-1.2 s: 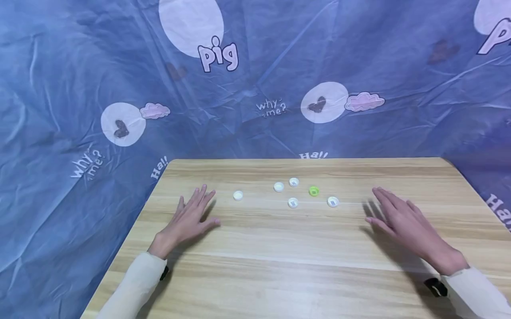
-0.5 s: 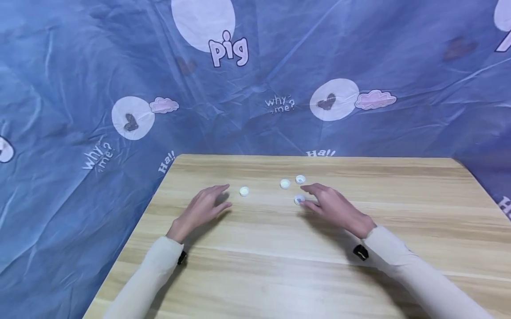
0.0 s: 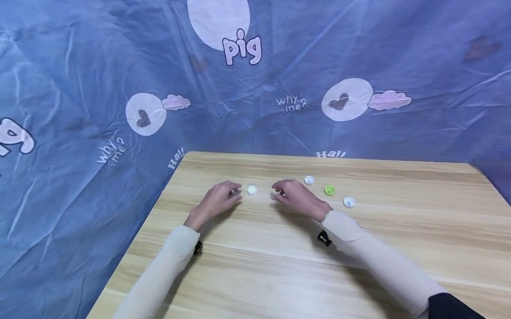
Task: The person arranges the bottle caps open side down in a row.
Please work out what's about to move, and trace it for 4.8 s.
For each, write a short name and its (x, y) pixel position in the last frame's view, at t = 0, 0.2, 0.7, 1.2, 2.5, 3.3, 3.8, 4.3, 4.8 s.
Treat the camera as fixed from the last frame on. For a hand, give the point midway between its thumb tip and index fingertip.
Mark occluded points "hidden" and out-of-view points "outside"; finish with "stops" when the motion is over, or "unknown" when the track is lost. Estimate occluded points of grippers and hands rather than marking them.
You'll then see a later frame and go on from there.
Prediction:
white bottle cap: (252, 190) (252, 190) (252, 190) (254, 190) (258, 181) stops
left hand: (245, 193) (249, 192) (252, 194) (258, 193) (260, 185) (259, 182) (257, 185) (258, 184) (256, 180)
right hand: (277, 192) (269, 190) (263, 193) (264, 193) (264, 184) (265, 183) (264, 186) (264, 185) (266, 180)

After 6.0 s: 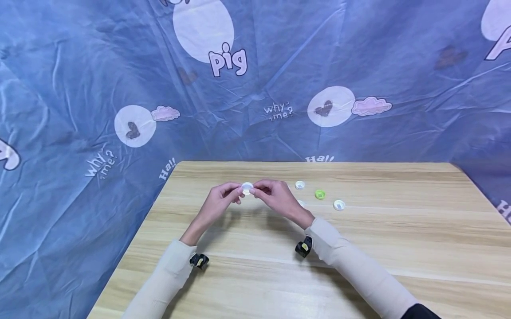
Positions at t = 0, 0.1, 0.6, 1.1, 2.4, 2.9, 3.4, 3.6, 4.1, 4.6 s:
white bottle cap: (248, 188) (248, 188) (248, 188) (249, 188) (248, 190) (249, 189) (250, 190) (250, 190) (248, 195) (246, 199)
left hand: (247, 190) (247, 191) (248, 191) (248, 192) (249, 193) (252, 190) (254, 193) (253, 194) (251, 198) (250, 202)
right hand: (254, 191) (255, 191) (256, 191) (256, 190) (254, 195) (256, 191) (257, 193) (256, 194) (253, 199) (251, 202)

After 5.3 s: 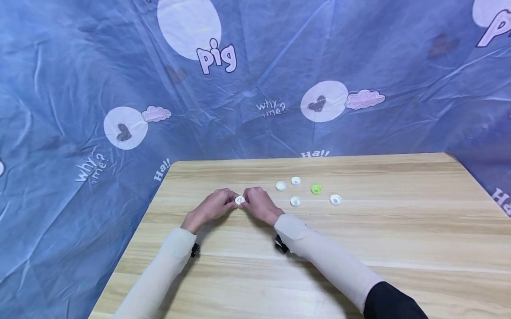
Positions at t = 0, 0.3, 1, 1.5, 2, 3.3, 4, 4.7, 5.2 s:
white bottle cap with gray mark: (295, 201) (295, 201) (295, 201) (295, 201) (295, 201) (297, 204) (296, 192) (298, 185) (298, 183)
left hand: (243, 203) (242, 204) (246, 196) (274, 194) (291, 200) (299, 207) (299, 194) (301, 188) (300, 185)
right hand: (246, 204) (245, 205) (251, 200) (276, 197) (300, 199) (304, 208) (303, 195) (305, 188) (305, 187)

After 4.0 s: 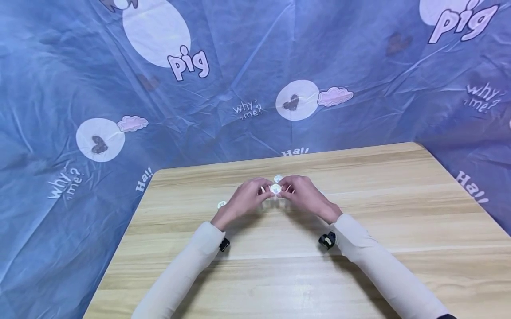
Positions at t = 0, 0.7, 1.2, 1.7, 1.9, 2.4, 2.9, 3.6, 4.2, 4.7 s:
right hand: (283, 191) (284, 185) (283, 184) (284, 183) (283, 185) (282, 185) (283, 180) (283, 185) stops

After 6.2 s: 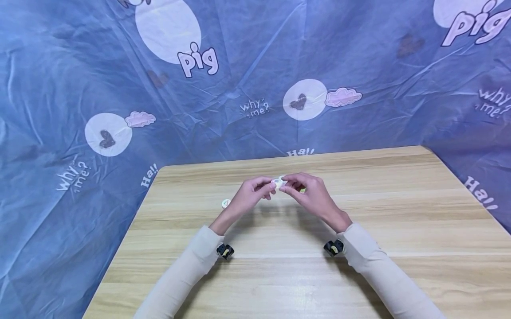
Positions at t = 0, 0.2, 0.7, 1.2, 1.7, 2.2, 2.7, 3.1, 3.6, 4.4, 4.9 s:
white bottle cap with gray mark: (278, 183) (278, 184) (276, 186) (271, 186) (260, 190) (252, 196) (250, 199) (252, 200) (252, 201) stops
left hand: (280, 185) (282, 186) (280, 188) (275, 189) (264, 194) (257, 199) (254, 202) (257, 203) (255, 205) (265, 196) (270, 188)
right hand: (287, 186) (287, 188) (285, 189) (278, 190) (267, 194) (259, 199) (255, 202) (257, 203) (259, 203) (278, 199) (279, 192)

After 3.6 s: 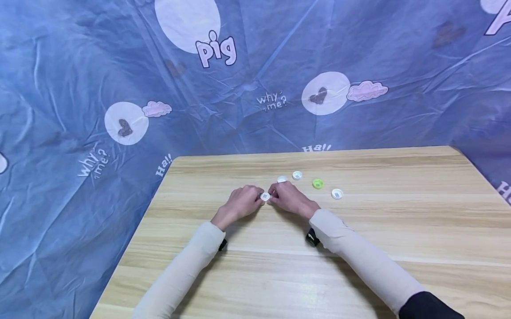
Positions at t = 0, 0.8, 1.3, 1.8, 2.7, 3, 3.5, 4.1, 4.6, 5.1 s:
white bottle cap: (282, 180) (282, 180) (282, 180) (282, 180) (285, 180) (287, 179) (293, 175) (300, 176) stops
left hand: (268, 201) (279, 192) (284, 184) (282, 186) (288, 184) (292, 181) (297, 178) (302, 180) stops
right hand: (272, 199) (292, 195) (293, 189) (293, 188) (293, 185) (295, 182) (299, 179) (307, 179) stops

